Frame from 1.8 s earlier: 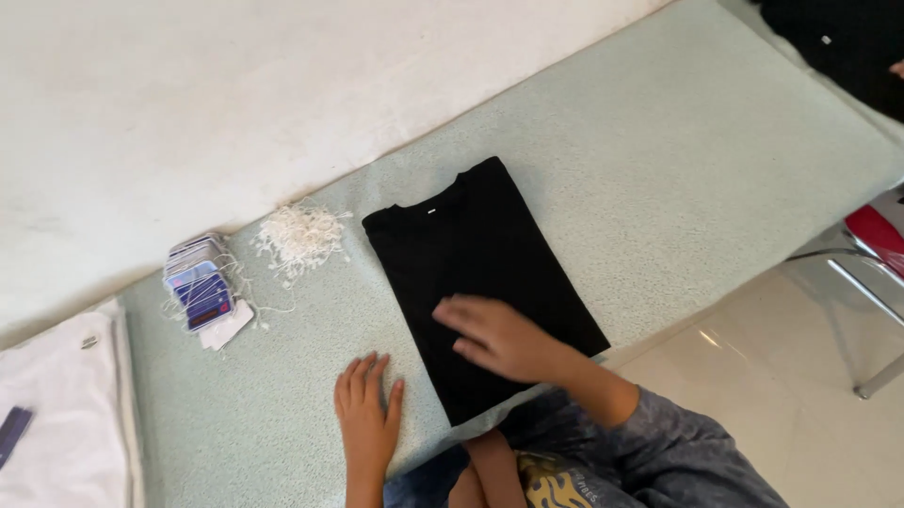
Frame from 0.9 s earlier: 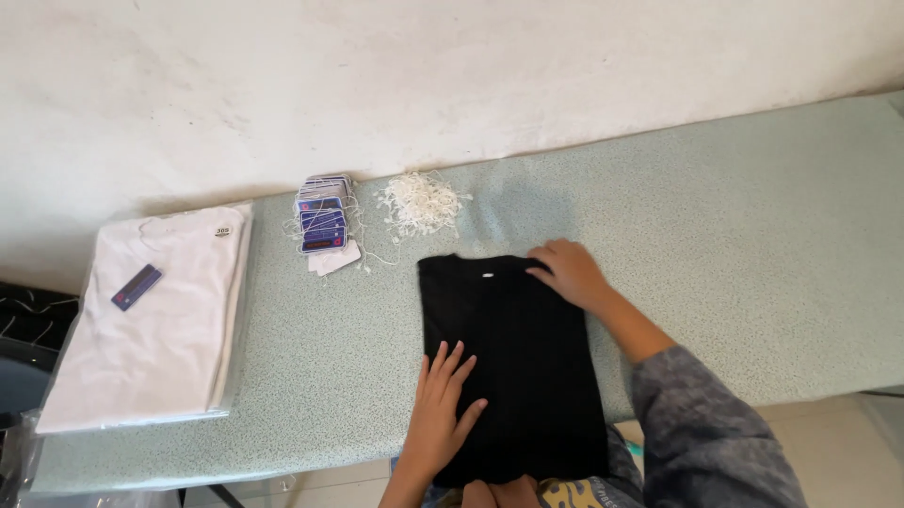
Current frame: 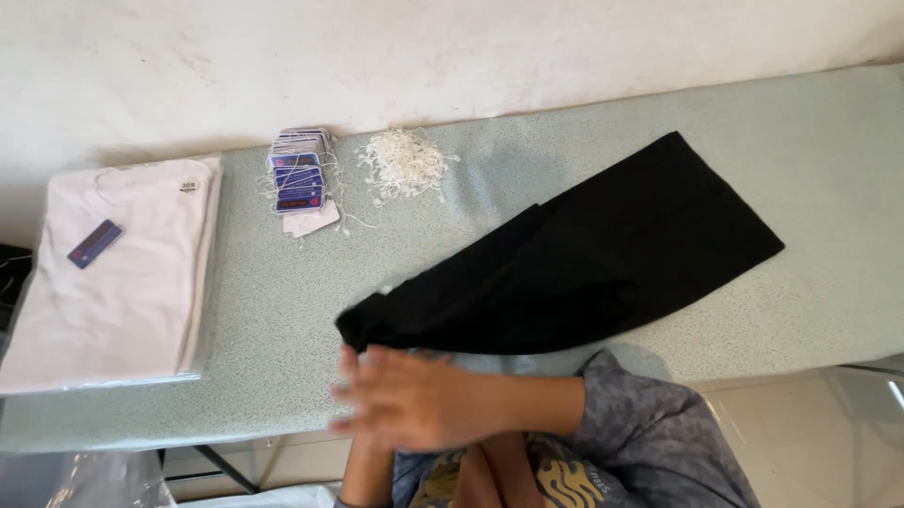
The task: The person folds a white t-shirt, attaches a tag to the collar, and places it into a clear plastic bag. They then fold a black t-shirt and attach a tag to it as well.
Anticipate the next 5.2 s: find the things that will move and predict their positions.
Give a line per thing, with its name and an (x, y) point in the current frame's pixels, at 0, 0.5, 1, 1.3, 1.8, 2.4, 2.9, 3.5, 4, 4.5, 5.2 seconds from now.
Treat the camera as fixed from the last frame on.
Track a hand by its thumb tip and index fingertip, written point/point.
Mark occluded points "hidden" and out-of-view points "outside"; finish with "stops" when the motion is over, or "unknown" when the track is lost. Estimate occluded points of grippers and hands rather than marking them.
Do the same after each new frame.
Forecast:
black t-shirt: (572, 268) (536, 282) (529, 289) (525, 299) (472, 256) (478, 247) (481, 296) (506, 293) (501, 265) (504, 271) (495, 274)
left hand: (360, 348)/(357, 344) (285, 389)/(260, 378) (356, 409)/(370, 394) (330, 386)/(336, 369) (361, 384)/(352, 353) (416, 351)/(418, 329) outside outside/(280, 506) (267, 271)/(272, 254) (325, 378)/(309, 352) (326, 339)/(296, 312)
right hand: (417, 400)/(378, 386) (535, 333)/(522, 280) (606, 324)/(560, 298) (510, 210)/(471, 221) (515, 257)/(502, 226) (639, 242)/(629, 218) (739, 307)/(726, 288) (607, 375)/(605, 352) (583, 392)/(584, 365) (702, 298)/(717, 264) (604, 281)/(612, 247)

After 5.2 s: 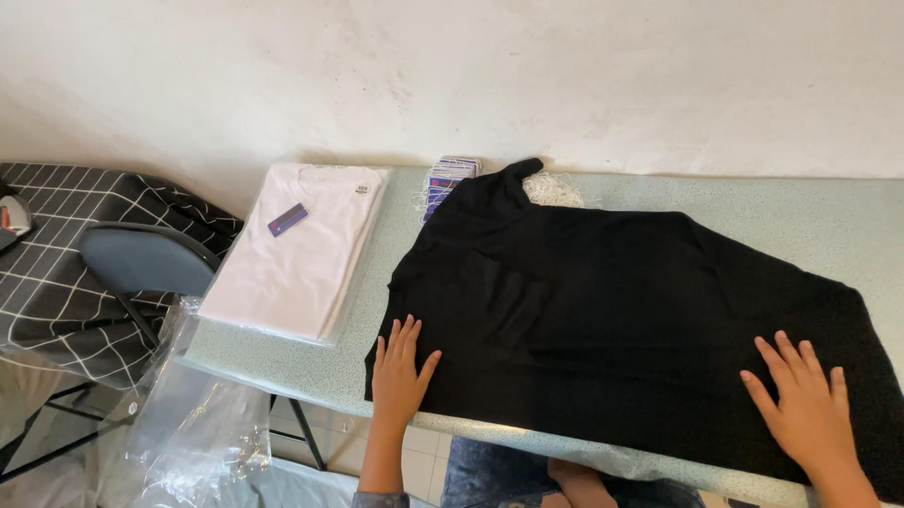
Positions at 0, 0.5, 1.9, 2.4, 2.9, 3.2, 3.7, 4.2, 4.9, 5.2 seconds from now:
black t-shirt: (614, 336) (607, 332) (598, 309) (599, 350) (592, 312) stops
left hand: (439, 353)/(419, 322) (413, 316)/(398, 291) (478, 273)/(476, 267) (376, 507)/(388, 486) (416, 278)/(421, 264) (396, 340)/(387, 323) (375, 392)/(364, 389) (442, 344)/(470, 341) (416, 332)/(416, 313) (431, 329)/(435, 305)
right hand: (742, 377)/(759, 341) (758, 347)/(788, 307) (845, 410)/(847, 395) outside/(898, 500) (864, 373)/(877, 396) (872, 382)/(903, 373) (810, 406)/(858, 381) (521, 291)/(524, 266) (482, 405)/(468, 375) (483, 413)/(465, 372)

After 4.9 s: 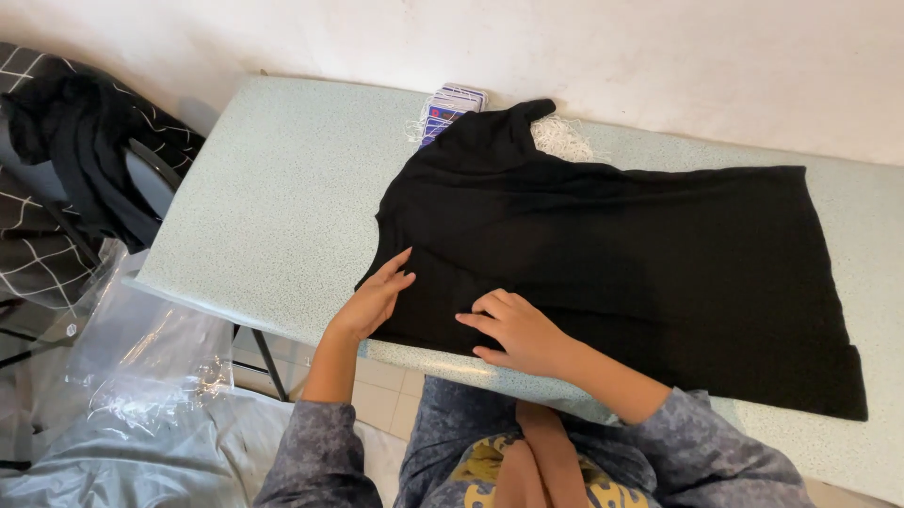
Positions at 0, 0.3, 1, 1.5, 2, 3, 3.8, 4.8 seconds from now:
black t-shirt: (605, 271) (604, 268) (597, 264) (592, 272) (602, 290) (582, 290) (594, 310) (602, 313)
left hand: (410, 273)/(408, 252) (430, 270)/(434, 246) (357, 311)/(352, 294) (360, 339)/(344, 330) (423, 162)/(421, 160) (461, 102)/(448, 102) (424, 229)/(446, 202) (420, 242)/(415, 222)
right hand: (475, 351)/(462, 321) (474, 358)/(460, 317) (642, 342)/(661, 298) (744, 385)/(774, 347) (791, 273)/(791, 244) (805, 186)/(806, 179) (845, 272)/(822, 264) (652, 277)/(640, 267)

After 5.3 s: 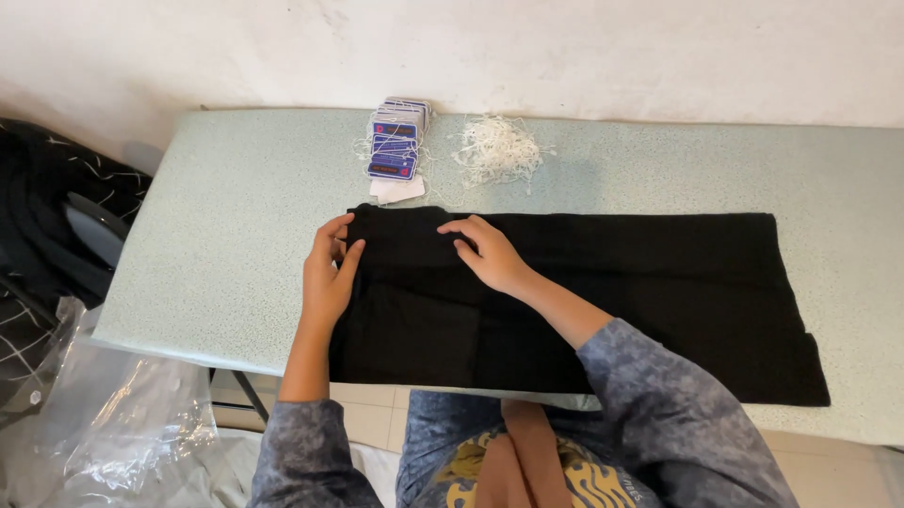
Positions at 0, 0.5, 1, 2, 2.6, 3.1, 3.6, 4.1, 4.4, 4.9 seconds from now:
left hand: (357, 246)/(349, 220) (369, 263)/(363, 232) (371, 263)/(352, 242) (355, 202)/(333, 201) (346, 209)/(330, 212) (375, 274)/(369, 290) (382, 248)/(379, 237) (380, 251)/(372, 243) (391, 242)/(372, 218) (406, 242)/(381, 214)
right hand: (458, 243)/(442, 229) (463, 265)/(446, 260) (458, 268)/(458, 254) (443, 282)/(436, 240) (451, 274)/(460, 227) (458, 283)/(441, 255) (462, 263)/(453, 246) (460, 265)/(454, 254) (468, 260)/(461, 245) (448, 290)/(439, 255)

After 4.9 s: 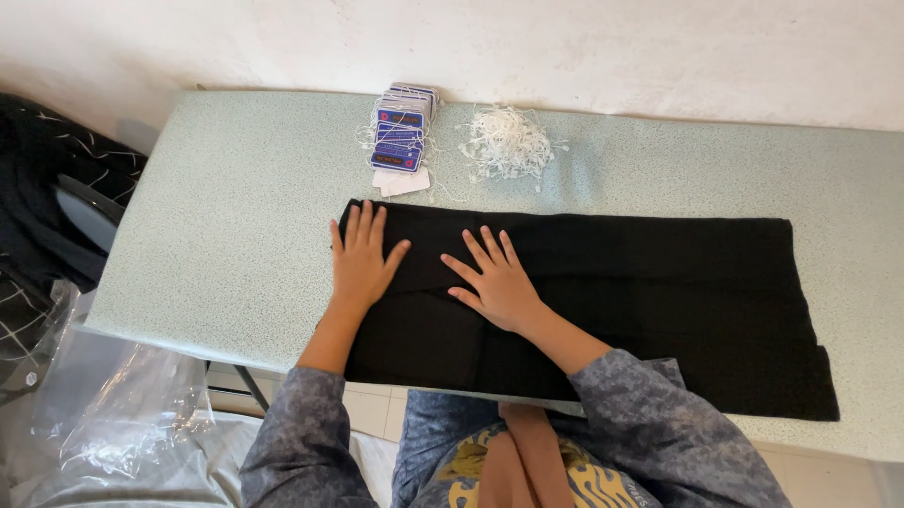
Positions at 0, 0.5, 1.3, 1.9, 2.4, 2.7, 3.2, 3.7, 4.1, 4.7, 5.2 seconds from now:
black t-shirt: (573, 308) (575, 307) (570, 313) (561, 320) (565, 308) (553, 319) (509, 342) (543, 333) (597, 321) (575, 317) (603, 322)
left hand: (408, 241)/(383, 209) (354, 203)/(341, 207) (305, 330)/(293, 331) (293, 344)/(326, 342) (318, 328)/(341, 307) (332, 324)/(351, 301) (375, 326)/(375, 290) (516, 339)/(474, 271) (673, 267)/(647, 225) (533, 284)/(511, 256) (540, 238)/(529, 234)
right hand: (450, 291)/(442, 255) (450, 294)/(439, 262) (469, 253)/(475, 213) (390, 332)/(395, 284) (359, 304)/(357, 286) (350, 323)/(347, 299) (283, 390)/(292, 343) (451, 362)/(423, 312) (768, 345)/(707, 324) (699, 285)/(695, 254) (688, 264)/(703, 243)

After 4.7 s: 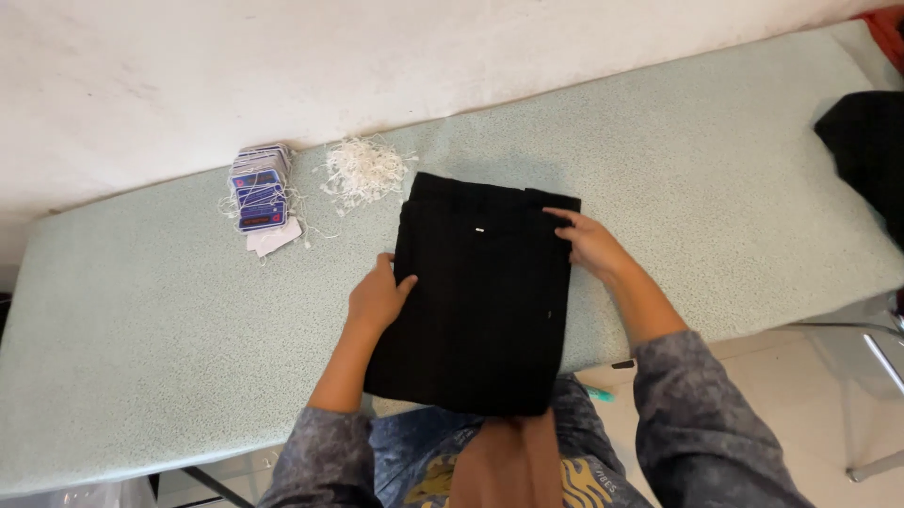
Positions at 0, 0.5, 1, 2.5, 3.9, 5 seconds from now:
black t-shirt: (473, 296) (498, 292) (497, 275) (492, 275) (489, 274) (487, 284)
left hand: (417, 280)/(393, 262) (407, 237)/(399, 236) (400, 187)/(394, 186) (421, 362)/(417, 351) (417, 382)/(403, 359) (449, 344)/(415, 307)
right hand: (554, 230)/(545, 205) (539, 215)/(550, 194) (536, 175)/(542, 158) (550, 250)/(559, 243) (600, 326)/(600, 291) (544, 289)/(570, 255)

